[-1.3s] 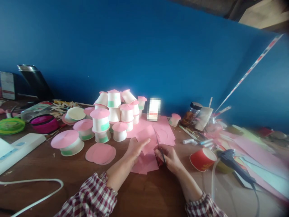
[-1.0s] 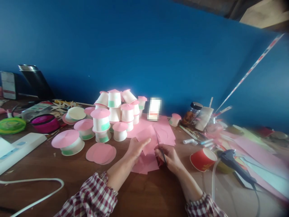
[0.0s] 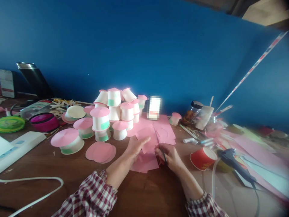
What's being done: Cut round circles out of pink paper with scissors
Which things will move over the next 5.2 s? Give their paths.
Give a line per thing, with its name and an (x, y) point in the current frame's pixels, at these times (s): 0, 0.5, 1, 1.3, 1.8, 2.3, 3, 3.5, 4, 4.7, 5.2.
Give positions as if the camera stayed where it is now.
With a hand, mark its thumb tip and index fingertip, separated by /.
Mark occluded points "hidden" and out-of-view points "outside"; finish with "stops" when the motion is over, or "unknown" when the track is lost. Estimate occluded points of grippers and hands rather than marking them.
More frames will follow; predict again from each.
left hand: (150, 137)/(148, 138) (150, 137)/(147, 138) (151, 137)/(148, 137) (150, 137)/(148, 137) (150, 139)/(149, 138) (150, 139)/(149, 137) (150, 139)/(149, 137) (150, 139)/(149, 139) (150, 140)/(150, 139) (150, 140)/(148, 140) (146, 132)/(149, 136)

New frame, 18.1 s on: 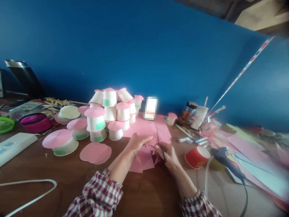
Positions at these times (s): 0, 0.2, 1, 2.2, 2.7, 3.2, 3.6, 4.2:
left hand: (152, 135)/(146, 134) (152, 136)/(147, 134) (153, 135)/(145, 134) (151, 135)/(146, 135) (155, 135)/(152, 141) stops

